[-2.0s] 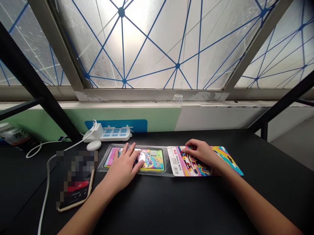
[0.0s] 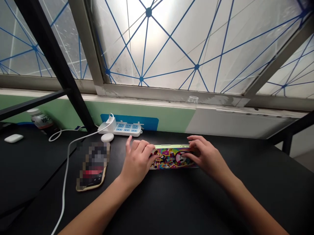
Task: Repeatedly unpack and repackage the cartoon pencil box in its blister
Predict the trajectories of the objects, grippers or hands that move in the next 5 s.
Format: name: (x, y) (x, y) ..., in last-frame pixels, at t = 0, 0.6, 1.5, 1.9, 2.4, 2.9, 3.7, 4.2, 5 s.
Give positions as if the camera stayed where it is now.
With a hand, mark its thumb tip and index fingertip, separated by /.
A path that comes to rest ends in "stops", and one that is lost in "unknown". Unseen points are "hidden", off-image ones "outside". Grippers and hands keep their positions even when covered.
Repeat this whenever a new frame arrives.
colorful cartoon pencil box: (167, 157) (161, 158) (162, 158) (158, 163) hidden hidden (156, 164) stops
printed cardboard backing card: (168, 166) (163, 169) (163, 152) (160, 157) (162, 160) (177, 163) (200, 165) (212, 157) (165, 187)
clear plastic blister tray: (168, 157) (163, 161) (164, 162) (160, 167) (162, 168) (165, 170) (160, 169) stops
left hand: (155, 153)/(153, 150) (156, 162)/(153, 147) (156, 161)/(156, 144) (155, 166)/(154, 157) (159, 173)/(155, 147) (161, 172)/(153, 146) (156, 163)/(151, 146) (146, 153)/(144, 145) (149, 154)/(151, 146)
right hand: (186, 153)/(192, 152) (180, 172)/(180, 175) (178, 163)/(180, 152) (174, 165)/(169, 154) (160, 176)/(155, 156) (184, 176)/(175, 160) (187, 172)/(171, 155) (204, 161)/(184, 150) (132, 201)/(138, 177)

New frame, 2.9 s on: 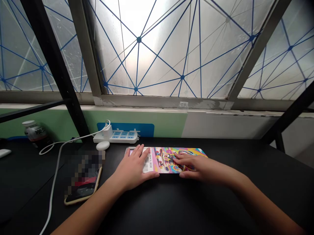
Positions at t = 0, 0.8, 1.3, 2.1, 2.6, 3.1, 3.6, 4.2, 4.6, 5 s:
colorful cartoon pencil box: hidden (150, 158) (150, 158) (150, 158) (150, 158) (152, 157) (148, 156) (165, 211) (167, 213) (167, 205)
printed cardboard backing card: (173, 160) (195, 161) (206, 152) (162, 183) stops
clear plastic blister tray: (159, 163) (153, 159) stops
left hand: (158, 173)/(149, 149) (152, 164)/(147, 149) (142, 156)/(140, 149) (145, 157)/(147, 150) (146, 157)/(147, 149) (146, 156)/(146, 147) (141, 153)/(140, 140) (140, 216)/(143, 187) (134, 215)/(131, 176) (133, 216)/(124, 172)
right hand: (181, 176)/(172, 162) (186, 174)/(168, 156) (201, 160)/(180, 151) (128, 210)/(134, 183) (153, 157)/(155, 162) (162, 157)/(164, 150) (165, 156)/(167, 149) (195, 213)/(190, 205) (196, 220)/(188, 187) (190, 161)/(189, 170)

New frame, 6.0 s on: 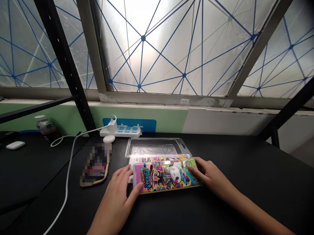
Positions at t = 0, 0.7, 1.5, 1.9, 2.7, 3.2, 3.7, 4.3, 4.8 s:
colorful cartoon pencil box: (166, 176) (159, 176) (162, 178) (163, 175) (160, 133) (153, 145) (155, 145) (148, 145) (148, 145)
printed cardboard backing card: (163, 165) (163, 165) (163, 165) (163, 165) (163, 165) (163, 165) (164, 165) (187, 175) (188, 183)
clear plastic blister tray: (158, 148) (158, 148) (158, 148) (158, 148) (158, 148) (158, 148) (158, 146) (150, 146) (150, 146)
left hand: (138, 182)/(136, 172) (139, 188)/(133, 161) (133, 183)/(130, 161) (127, 178)/(131, 162) (146, 134)/(140, 124) (140, 149)/(137, 141) (162, 146)/(156, 138) (154, 145)/(148, 137) (153, 147)/(151, 139)
right hand: (189, 166)/(187, 164) (158, 162)/(159, 163) (199, 210)/(188, 165) (195, 183)/(188, 164) (181, 140)/(181, 128) (176, 149)/(172, 143) (164, 191)/(154, 169) (184, 166)/(182, 159) (184, 157)/(190, 157)

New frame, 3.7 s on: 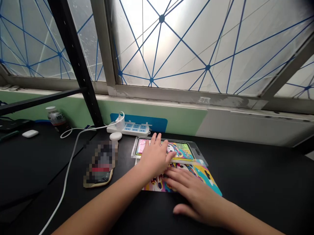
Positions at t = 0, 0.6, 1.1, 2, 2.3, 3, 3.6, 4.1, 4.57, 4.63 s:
colorful cartoon pencil box: (166, 150) (157, 148) (157, 148) (157, 158) (157, 158) (172, 168) (180, 169) hidden hidden hidden
printed cardboard backing card: (178, 178) (204, 191) (205, 203) (227, 173) (231, 173) (219, 182) (220, 179) (188, 169) stops
clear plastic blister tray: (169, 151) (159, 149) (159, 149) (160, 159) (159, 159) (174, 169) (186, 172) stops
left hand: (174, 152)/(167, 141) (164, 150)/(158, 139) (164, 152)/(161, 141) (169, 158)/(169, 148) (169, 159)/(170, 149) (170, 146)/(170, 137) (151, 134)/(157, 137) (169, 154)/(166, 152) (157, 147)/(155, 145) (157, 147)/(155, 145)
right hand: (176, 209)/(164, 180) (200, 180)/(198, 170) (202, 170)/(210, 171) (202, 156)/(204, 159) (207, 155)/(208, 158) (194, 160)/(196, 164) (205, 172)/(197, 153) (168, 159)/(169, 149) (196, 160)/(195, 156) (195, 161)/(195, 158)

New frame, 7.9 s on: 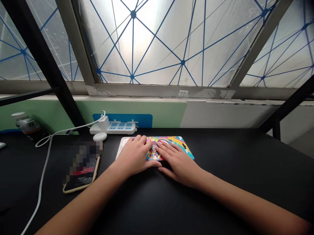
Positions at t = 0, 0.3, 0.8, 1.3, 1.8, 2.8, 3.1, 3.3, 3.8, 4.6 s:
colorful cartoon pencil box: (156, 158) (155, 156) (152, 152) (150, 149) (150, 149) (150, 149) (155, 147) (156, 146) (154, 146) (157, 147)
printed cardboard backing card: (155, 149) (155, 149) (171, 150) (188, 150) (224, 146) (164, 183) (161, 173) (161, 173) (160, 173) (162, 169)
clear plastic blister tray: hidden hidden (155, 153) (152, 149) (152, 149) (152, 149) (159, 147) (159, 147) (157, 146) (157, 146)
left hand: (161, 163)/(152, 146) (158, 157)/(150, 136) (157, 154)/(149, 135) (151, 148)/(147, 137) (148, 147)/(144, 136) (149, 147)/(148, 140) (154, 150)/(151, 141) (152, 148)/(151, 141) (150, 142)/(150, 138) (149, 144)/(147, 137)
right hand: (160, 167)/(155, 148) (162, 173)/(155, 149) (171, 160)/(169, 148) (179, 165)/(170, 148) (218, 150)/(203, 138) (146, 209)/(144, 178) (146, 195)/(146, 175) (147, 191)/(148, 178) (154, 183)/(153, 167) (167, 149)/(167, 141)

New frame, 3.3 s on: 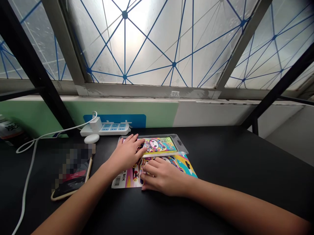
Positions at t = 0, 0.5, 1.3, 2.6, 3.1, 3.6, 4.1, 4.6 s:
colorful cartoon pencil box: (150, 146) (148, 145) (150, 146) (159, 180) (165, 179) (163, 174) (159, 177) (158, 172)
left hand: (146, 147)/(145, 140) (144, 142)/(143, 138) (143, 143)/(141, 136) (130, 196)/(134, 166) (129, 196)/(125, 155) (133, 186)/(132, 170) (133, 192)/(129, 160) (132, 189)/(126, 154)
right hand: (142, 189)/(142, 177) (148, 181)/(147, 166) (160, 148)/(160, 140) (185, 197)/(178, 171) (184, 146)/(183, 150) (192, 171)/(186, 157) (167, 167)/(166, 162) (159, 158)/(158, 160)

